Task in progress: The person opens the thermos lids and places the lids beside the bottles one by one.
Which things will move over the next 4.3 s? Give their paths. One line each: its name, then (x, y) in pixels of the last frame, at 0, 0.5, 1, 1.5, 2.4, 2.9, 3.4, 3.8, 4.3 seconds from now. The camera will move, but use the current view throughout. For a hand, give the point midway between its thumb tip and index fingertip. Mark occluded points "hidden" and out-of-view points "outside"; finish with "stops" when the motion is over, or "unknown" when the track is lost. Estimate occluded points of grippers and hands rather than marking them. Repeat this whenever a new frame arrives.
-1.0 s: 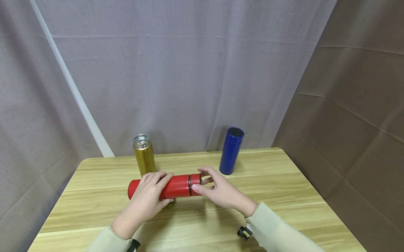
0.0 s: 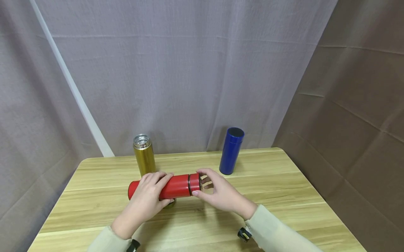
red thermos bottle: (160, 188) (160, 188) (160, 188) (160, 188) (160, 187) (160, 187) (160, 184) (165, 173) (173, 162)

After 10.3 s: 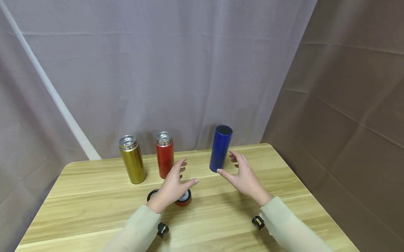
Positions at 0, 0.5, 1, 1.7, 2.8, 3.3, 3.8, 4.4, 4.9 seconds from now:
blue thermos bottle: (220, 152) (220, 152) (220, 152) (219, 156) (202, 168) (187, 176) (172, 180) (163, 180) (164, 183)
blue thermos lid: (223, 133) (223, 133) (223, 133) (221, 141) (216, 149) (208, 157) (200, 168) (199, 174) (199, 176)
left hand: (199, 168) (210, 161) (219, 153) (225, 152) (215, 163) (203, 172) (189, 176) (183, 176) (183, 179)
right hand: (230, 160) (238, 147) (236, 137) (226, 141) (220, 151) (211, 160) (206, 163) (202, 169) (202, 172)

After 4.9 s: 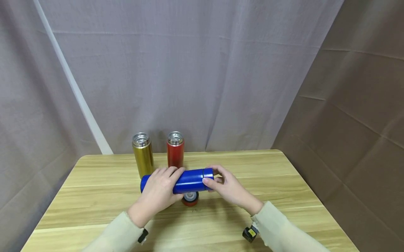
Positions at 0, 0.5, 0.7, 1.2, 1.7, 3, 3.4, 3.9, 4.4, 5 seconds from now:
blue thermos lid: (209, 178) (208, 180) (208, 180) (209, 182) (207, 182) (207, 180) (206, 183) stops
left hand: (192, 180) (192, 184) (192, 185) (192, 188) (194, 189) (191, 183) (191, 188) (190, 187) (191, 182) (191, 184)
right hand: (212, 174) (211, 177) (211, 177) (211, 180) (210, 180) (212, 179) (209, 183) (209, 185) (212, 178) (210, 183)

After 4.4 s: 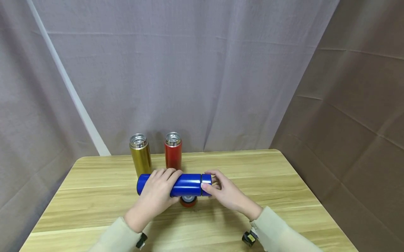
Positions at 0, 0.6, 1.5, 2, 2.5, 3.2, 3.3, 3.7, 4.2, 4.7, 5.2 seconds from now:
right hand: (210, 178) (208, 184) (207, 189) (208, 179) (207, 182) (205, 185) (205, 186) (205, 188) (204, 189) (209, 181) (206, 187)

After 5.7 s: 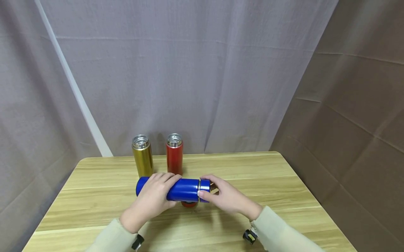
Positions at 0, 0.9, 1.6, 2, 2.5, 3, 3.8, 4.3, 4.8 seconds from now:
blue thermos bottle: (169, 188) (168, 189) (169, 185) (179, 178) (195, 168) (201, 164) (203, 168) (206, 164) (208, 158)
blue thermos lid: (205, 190) (208, 189) (213, 184) (214, 184) (220, 187) (221, 191) (219, 195) stops
left hand: (188, 188) (185, 187) (185, 184) (192, 176) (208, 166) (213, 161) (212, 165) (215, 162) (216, 156)
right hand: (206, 186) (208, 189) (214, 184) (218, 182) (223, 186) (225, 188) (224, 192) (222, 195) (223, 198)

